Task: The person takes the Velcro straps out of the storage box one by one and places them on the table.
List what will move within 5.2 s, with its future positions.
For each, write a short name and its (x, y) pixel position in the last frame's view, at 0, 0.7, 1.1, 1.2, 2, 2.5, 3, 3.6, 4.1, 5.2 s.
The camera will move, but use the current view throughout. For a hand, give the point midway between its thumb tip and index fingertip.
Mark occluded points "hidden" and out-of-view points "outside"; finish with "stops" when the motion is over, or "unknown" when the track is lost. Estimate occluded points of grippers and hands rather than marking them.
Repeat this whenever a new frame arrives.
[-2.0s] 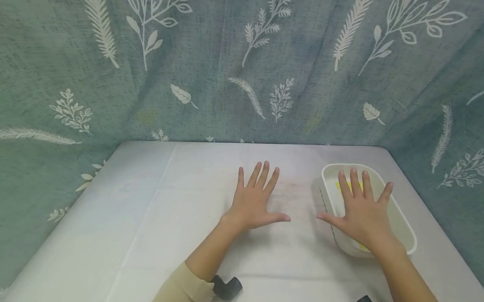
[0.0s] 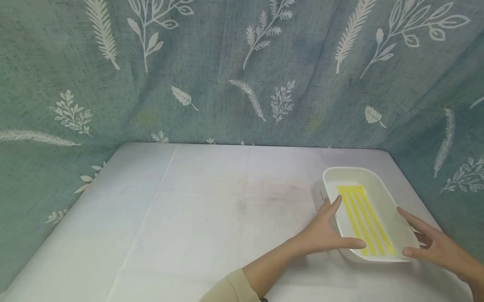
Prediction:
white plastic storage box: (369, 214) (367, 214) (365, 213) (365, 213) (353, 209) (346, 208) (340, 207) (333, 205) (327, 204) (309, 203)
yellow Velcro strap: (377, 219) (375, 218) (373, 218) (373, 219) (362, 215) (357, 214) (350, 212) (343, 210) (337, 209) (322, 208)
yellow Velcro strap: (369, 220) (367, 219) (365, 219) (365, 219) (354, 216) (349, 214) (343, 212) (335, 210) (330, 209) (314, 209)
right hand: (389, 224) (384, 226) (381, 224) (381, 225) (371, 218) (363, 217) (355, 215) (348, 214) (341, 212) (324, 212)

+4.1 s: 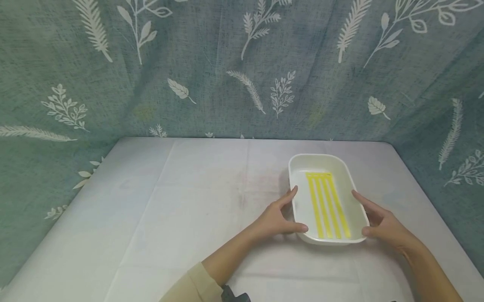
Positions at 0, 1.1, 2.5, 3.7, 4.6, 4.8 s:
white plastic storage box: (327, 200) (309, 199) (283, 202) (273, 203) stops
yellow Velcro strap: (338, 205) (322, 203) (299, 206) (289, 209) stops
yellow Velcro strap: (330, 205) (314, 204) (291, 207) (281, 210) stops
left hand: (292, 205) (274, 205) (247, 210) (233, 206) (243, 173) (254, 172)
right hand: (342, 207) (325, 208) (300, 212) (293, 217) stops

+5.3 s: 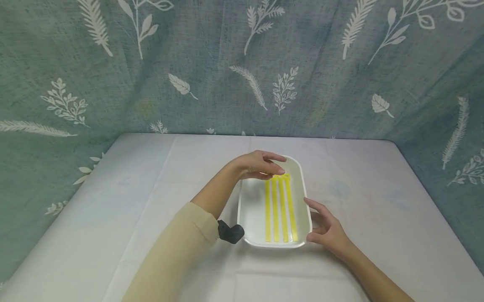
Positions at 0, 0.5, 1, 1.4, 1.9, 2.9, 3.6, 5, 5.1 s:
yellow Velcro strap: (291, 207) (291, 207) (291, 207) (291, 207) (291, 207) (292, 194) (292, 186) (256, 166) (252, 166)
left hand: (275, 167) (279, 174) (281, 179) (279, 184) (281, 186) (288, 167) (288, 165) (252, 144) (248, 144)

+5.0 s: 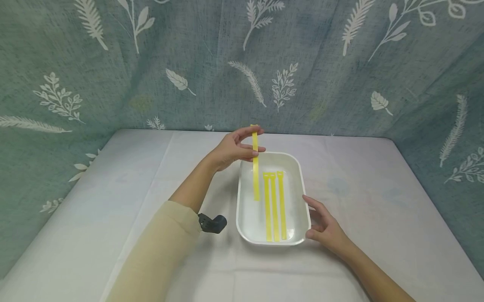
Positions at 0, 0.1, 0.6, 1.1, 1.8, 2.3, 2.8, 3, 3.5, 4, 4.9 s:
yellow Velcro strap: (256, 164) (252, 164) (231, 173) (221, 191) (223, 198) (224, 195) stops
left hand: (251, 141) (247, 141) (228, 150) (220, 169) (220, 179) (221, 178) (219, 181) (220, 182) (220, 177) (227, 159) (270, 162)

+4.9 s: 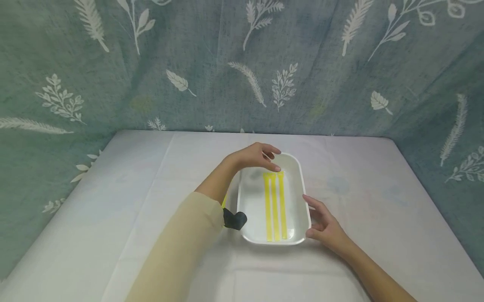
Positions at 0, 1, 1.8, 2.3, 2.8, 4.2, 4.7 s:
yellow Velcro strap: (283, 205) (288, 206) (290, 206) (295, 195) (296, 181) (285, 171) (269, 168)
left hand: (270, 162) (278, 181) (283, 183) (287, 173) (290, 156) (279, 149) (263, 146)

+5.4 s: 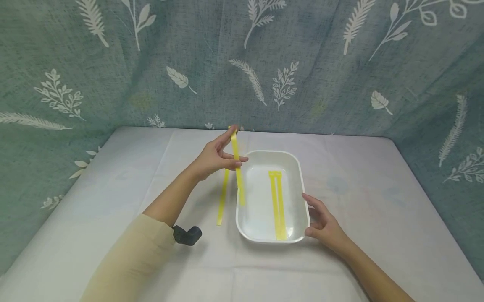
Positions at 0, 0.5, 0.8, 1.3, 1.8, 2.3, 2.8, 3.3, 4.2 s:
yellow Velcro strap: (238, 167) (210, 173) (207, 184) (208, 190) (209, 191) (209, 192) stops
left hand: (231, 145) (203, 152) (203, 161) (206, 170) (208, 174) (206, 177) (207, 181) (208, 179) (225, 153)

